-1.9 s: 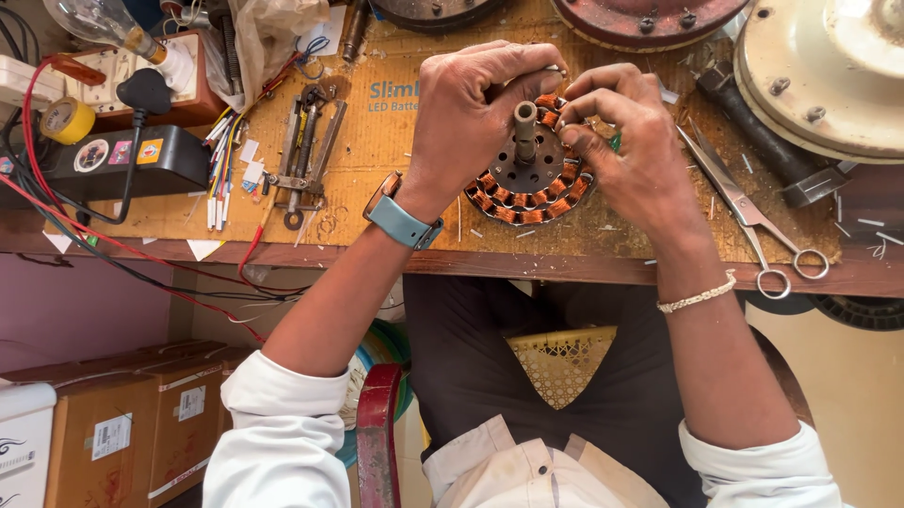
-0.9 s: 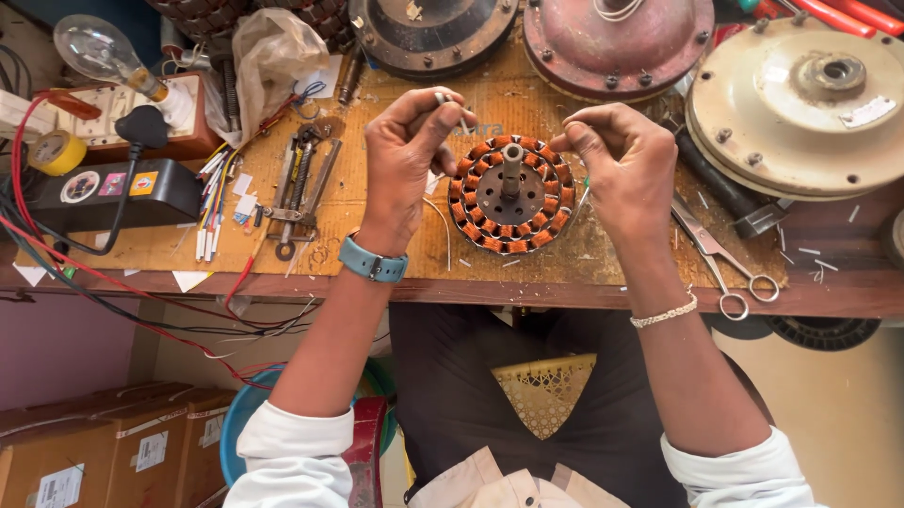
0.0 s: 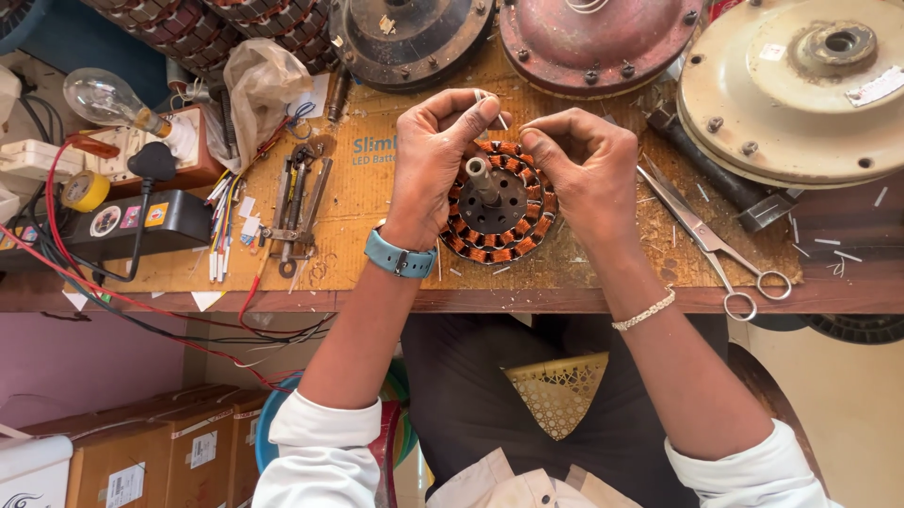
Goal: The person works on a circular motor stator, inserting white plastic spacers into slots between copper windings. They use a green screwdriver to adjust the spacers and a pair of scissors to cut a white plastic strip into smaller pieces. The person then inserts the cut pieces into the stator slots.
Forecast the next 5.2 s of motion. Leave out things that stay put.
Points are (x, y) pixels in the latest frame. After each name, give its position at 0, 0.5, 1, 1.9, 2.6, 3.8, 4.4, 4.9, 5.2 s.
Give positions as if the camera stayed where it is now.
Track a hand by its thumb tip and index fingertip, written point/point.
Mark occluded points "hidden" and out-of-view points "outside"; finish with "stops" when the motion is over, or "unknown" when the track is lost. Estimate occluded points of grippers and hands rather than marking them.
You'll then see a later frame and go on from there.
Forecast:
thin white plastic sleeve: (493, 110) (494, 112) (493, 112) (491, 113) (496, 117) (496, 121) (505, 124) stops
left hand: (492, 103)/(495, 100) (496, 106)/(495, 105) (496, 105)/(494, 102) (494, 103)/(493, 102) (499, 110)/(493, 107) (498, 114)/(497, 111) (509, 121)/(503, 113) (509, 119)/(504, 111) (514, 127)/(506, 117)
right hand: (526, 135)/(525, 131) (527, 135)/(527, 133) (525, 136)/(526, 134) (521, 135)/(524, 130) (508, 143)/(520, 131) (521, 153)/(526, 152) (541, 143)/(546, 148) stops

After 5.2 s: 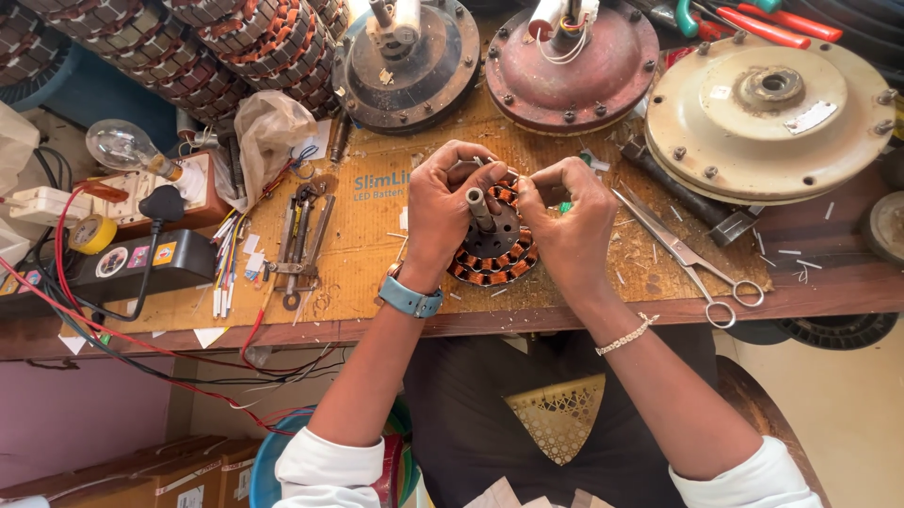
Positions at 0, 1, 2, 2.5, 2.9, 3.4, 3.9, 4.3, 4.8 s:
thin white plastic sleeve: (500, 167) (503, 174) (490, 168) (495, 172) (491, 164) (502, 175) (501, 178) (513, 191) (515, 190)
left hand: (502, 168)/(494, 159) (504, 182)/(507, 163) (492, 176)/(495, 170) (499, 186)/(499, 174) (497, 175)/(501, 170) (503, 185)/(504, 176) (503, 187)/(504, 179) (511, 197)/(514, 190) (495, 185)/(500, 163)
right hand: (525, 181)/(534, 189) (527, 176)/(525, 174) (518, 189)/(520, 185) (518, 187)/(521, 186) (515, 191)/(519, 187) (516, 189)/(523, 185) (526, 203)/(529, 196) stops

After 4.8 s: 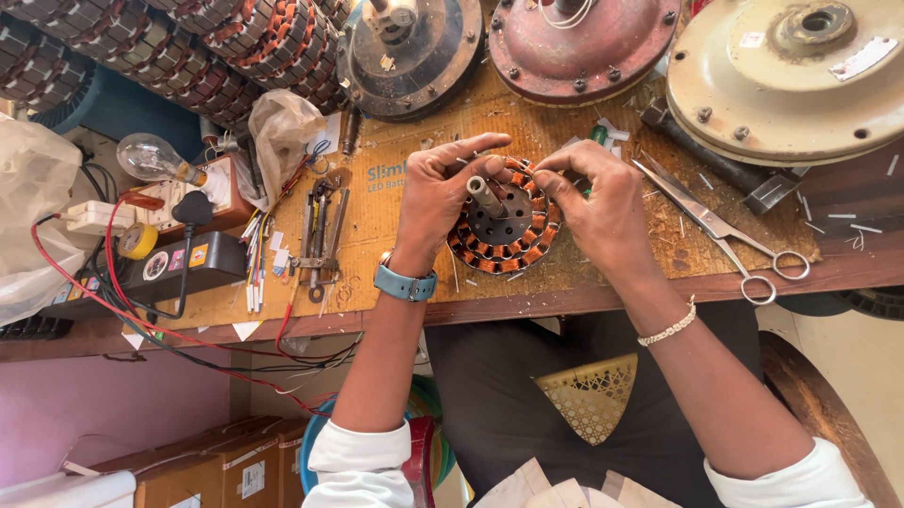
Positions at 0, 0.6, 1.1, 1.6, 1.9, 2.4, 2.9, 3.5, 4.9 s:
thin white plastic sleeve: (520, 167) (529, 169) (549, 172) (547, 187) (540, 190) (536, 192) (532, 210) (526, 232) hidden
left hand: (498, 163)/(503, 139) (514, 161)/(521, 147) (531, 158)/(543, 147) (534, 145)/(547, 134) (529, 135)/(532, 119) (398, 205)/(407, 198) (401, 220)/(405, 210) (478, 276)/(487, 252) (428, 261)/(441, 238)
right hand: (536, 178)/(541, 169) (532, 173)/(541, 159) (537, 181)/(545, 175) (539, 204)/(550, 197) (541, 201)/(540, 187) (533, 199)/(536, 200) (507, 238)/(508, 218) (544, 232)/(556, 223) (512, 257)/(518, 247)

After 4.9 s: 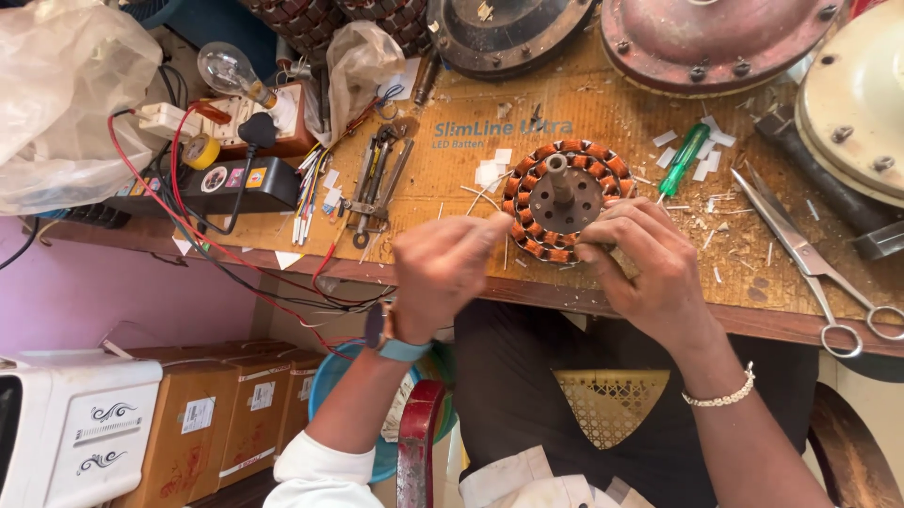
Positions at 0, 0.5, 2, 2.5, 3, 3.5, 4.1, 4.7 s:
thin white plastic sleeve: hidden (465, 262) (532, 239) (535, 237) (539, 240) (554, 248) (567, 252) (557, 242)
left hand: (483, 233)/(505, 213) (471, 264)/(461, 235) (526, 240)/(527, 230) (528, 237)/(529, 228) (533, 240)/(533, 231) (546, 253)/(540, 248) (567, 257)/(561, 248) (552, 248)/(549, 237)
right hand: (576, 247)/(586, 238) (571, 248)/(583, 241) (582, 247)/(595, 249) (586, 246)/(598, 251) (584, 248)/(595, 247) (579, 252)/(593, 246) (579, 250)/(593, 244) (580, 247)/(589, 236)

